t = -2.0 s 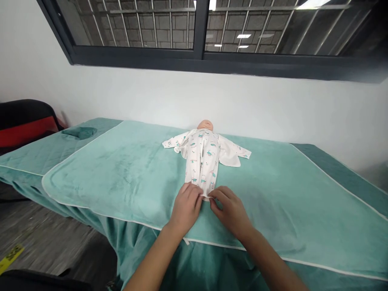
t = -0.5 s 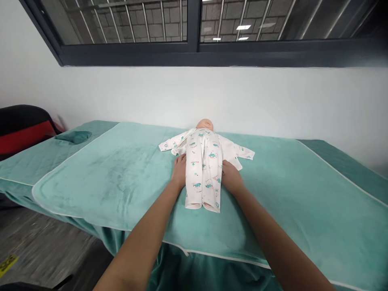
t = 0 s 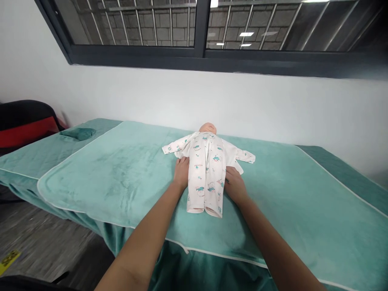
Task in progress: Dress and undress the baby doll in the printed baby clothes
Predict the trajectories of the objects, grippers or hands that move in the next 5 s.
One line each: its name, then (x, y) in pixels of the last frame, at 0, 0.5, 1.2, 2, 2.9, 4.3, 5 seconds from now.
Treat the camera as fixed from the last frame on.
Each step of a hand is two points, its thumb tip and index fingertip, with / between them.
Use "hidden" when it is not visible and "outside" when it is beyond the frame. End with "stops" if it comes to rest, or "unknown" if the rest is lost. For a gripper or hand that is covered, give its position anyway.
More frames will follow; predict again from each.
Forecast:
white printed baby shirt: (207, 149) (207, 152) (207, 154) (202, 154) (203, 158) (205, 150) (205, 152)
left hand: (194, 166)/(194, 167) (189, 180)/(190, 182) (180, 160)/(176, 158) (172, 158)/(171, 155) (186, 166)/(190, 159) (203, 131)/(206, 134) (205, 131)/(207, 132)
right hand: (221, 177)/(216, 175) (234, 183)/(222, 183) (235, 170)/(238, 169) (203, 140)/(201, 140) (199, 138)/(199, 137) (207, 136)/(213, 139) (209, 131)/(209, 133)

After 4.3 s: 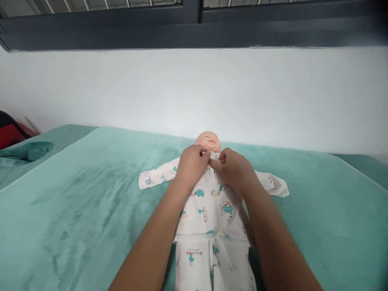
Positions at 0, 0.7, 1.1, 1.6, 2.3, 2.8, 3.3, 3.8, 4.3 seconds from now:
left hand: (206, 152)/(210, 156) (209, 152)/(211, 153) (210, 153)/(209, 153) (212, 150)/(209, 152) (211, 159)/(213, 157) (210, 157)/(210, 151) (209, 159)/(213, 151) (210, 156)/(213, 155) (205, 160)/(206, 162)
right hand: (212, 159)/(222, 164) (216, 151)/(215, 154) (214, 153)/(213, 153) (211, 158)/(208, 155) (217, 158)/(214, 150) (215, 158)/(212, 151) (215, 158)/(212, 150) (214, 157)/(213, 151) (212, 156)/(222, 163)

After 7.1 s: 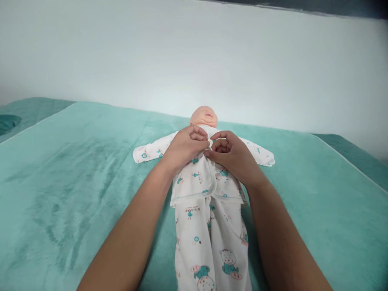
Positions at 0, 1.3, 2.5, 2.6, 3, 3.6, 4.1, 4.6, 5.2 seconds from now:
left hand: (210, 147)/(207, 138) (207, 154)/(207, 158) (211, 162)/(211, 164) (210, 163)/(212, 162) (209, 164)/(212, 162) (209, 162)/(210, 158) (204, 163)/(209, 161) stops
right hand: (204, 155)/(211, 142) (206, 161)/(220, 171) (213, 155)/(218, 169) (214, 155)/(218, 168) (213, 166)/(215, 162) (210, 167)/(217, 162) stops

